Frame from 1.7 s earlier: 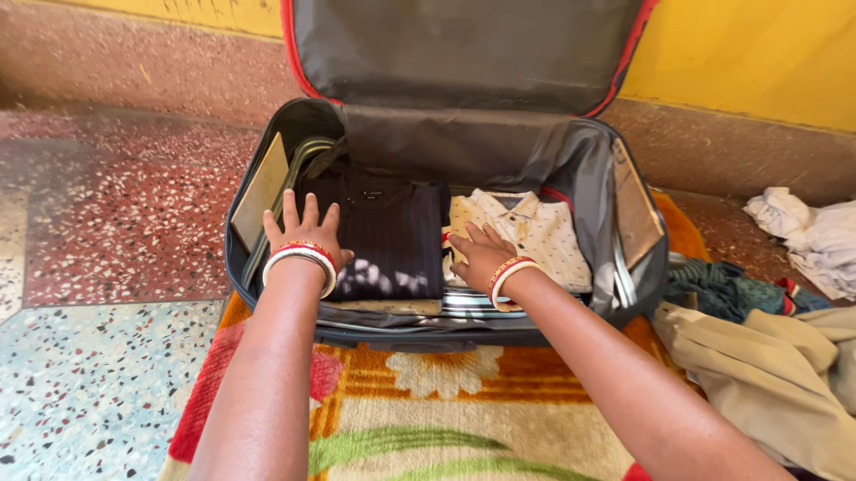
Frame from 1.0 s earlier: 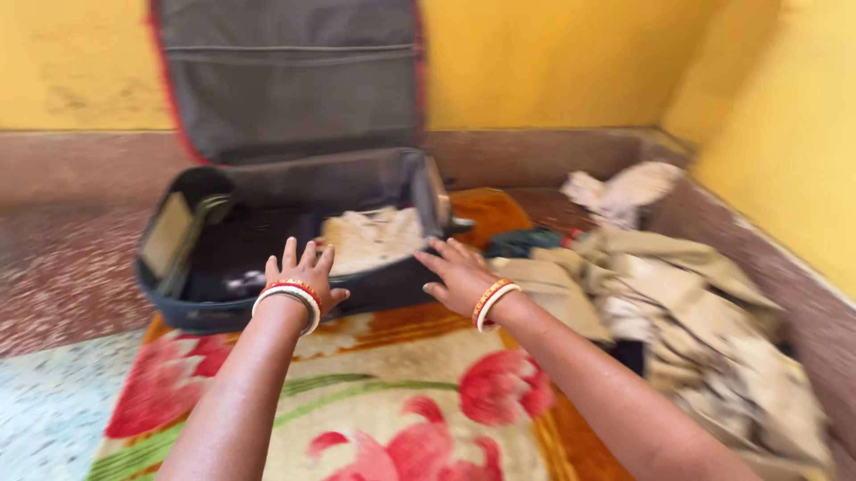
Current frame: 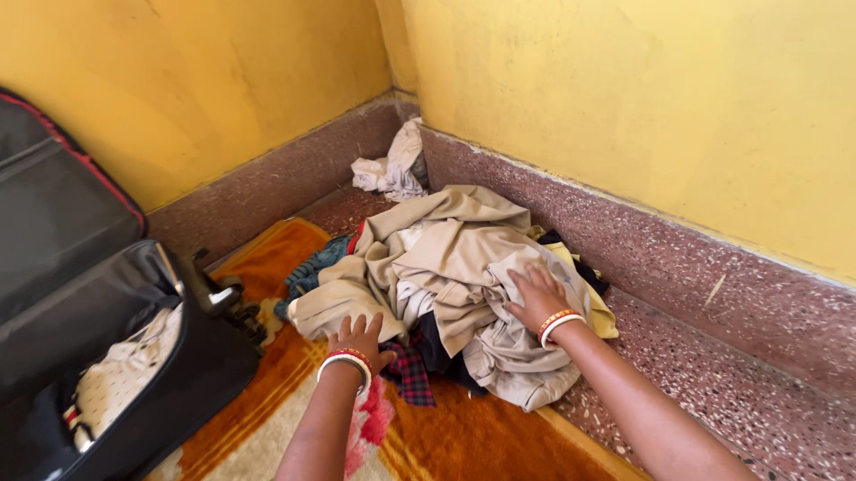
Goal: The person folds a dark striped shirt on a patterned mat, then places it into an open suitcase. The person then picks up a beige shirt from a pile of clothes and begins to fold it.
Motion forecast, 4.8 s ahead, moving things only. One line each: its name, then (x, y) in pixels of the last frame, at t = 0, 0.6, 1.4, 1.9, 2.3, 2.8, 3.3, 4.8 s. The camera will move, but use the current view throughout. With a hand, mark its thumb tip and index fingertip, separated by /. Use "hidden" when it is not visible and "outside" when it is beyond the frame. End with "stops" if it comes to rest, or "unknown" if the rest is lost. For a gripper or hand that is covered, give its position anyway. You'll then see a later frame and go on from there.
beige trousers: (488, 291) (497, 286) (483, 272) (351, 325) outside outside outside outside
left hand: (393, 358)/(379, 311) (454, 315)/(444, 268) (420, 247)/(417, 224) (175, 292)/(176, 260) outside outside outside outside
right hand: (506, 308)/(509, 270) (511, 274)/(512, 259) (476, 229)/(471, 207) (423, 249)/(383, 236) (172, 346)/(118, 336) outside outside outside

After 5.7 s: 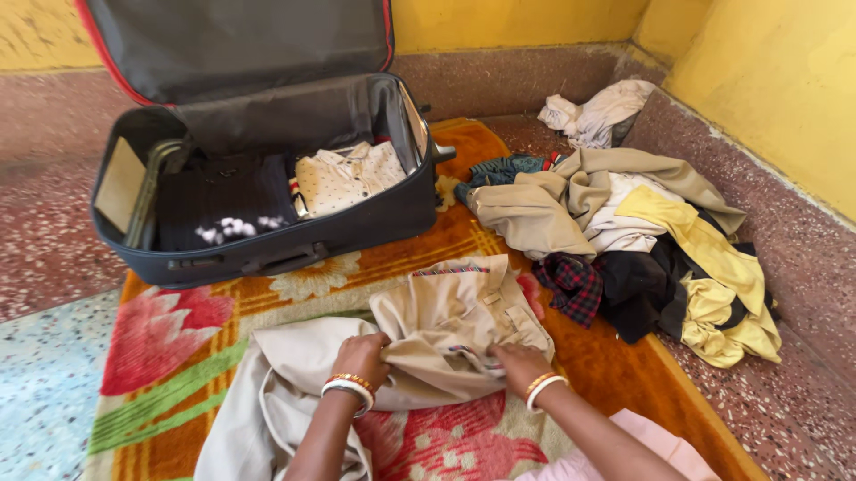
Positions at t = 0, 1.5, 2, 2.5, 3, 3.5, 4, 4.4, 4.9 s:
beige trousers: (401, 350) (420, 400) (395, 419) (403, 403) (371, 326) (353, 275) (375, 351) (354, 355) (342, 341)
left hand: (384, 366)/(387, 345) (336, 454)/(330, 418) (299, 465)/(281, 413) (278, 434)/(281, 407) (231, 349)/(229, 332) (234, 376)/(230, 377) (350, 447)/(343, 443) (283, 415)/(283, 408) (106, 378)/(117, 372)
right hand: (510, 375)/(493, 350) (616, 273)/(602, 256) (521, 375)/(527, 328) (503, 382)/(500, 336) (512, 285)/(511, 276) (547, 284)/(536, 273) (408, 446)/(397, 407) (448, 372)/(438, 359) (486, 263)/(476, 250)

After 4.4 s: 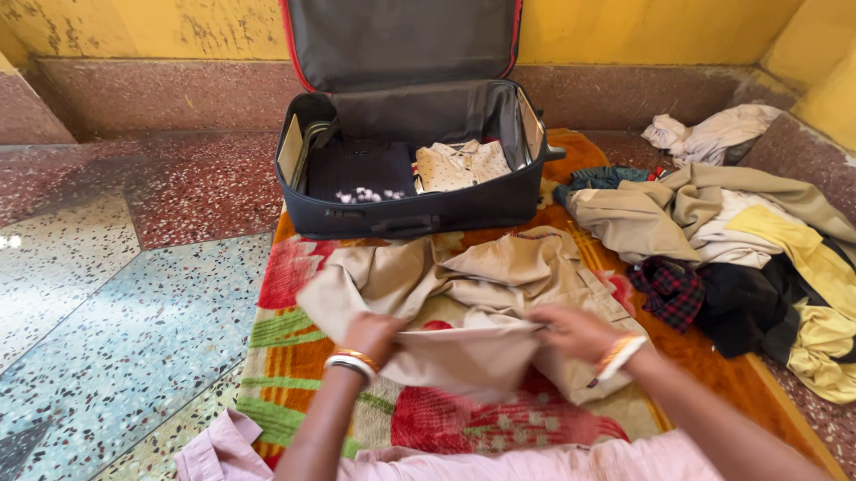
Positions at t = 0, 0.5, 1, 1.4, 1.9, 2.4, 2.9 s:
beige trousers: (461, 307) (454, 293) (447, 322) (442, 337) (461, 317) (489, 326) (515, 313)
left hand: (397, 343)/(399, 337) (280, 284)/(286, 282) (227, 393)/(234, 393) (345, 376)/(349, 372) (475, 379)/(459, 353) (459, 370)/(451, 355) (553, 343)/(538, 308)
right hand: (542, 338)/(532, 327) (591, 249)/(582, 237) (545, 370)/(532, 366) (539, 373)/(533, 369) (635, 350)/(650, 340) (672, 357)/(677, 356) (672, 307)/(686, 261)

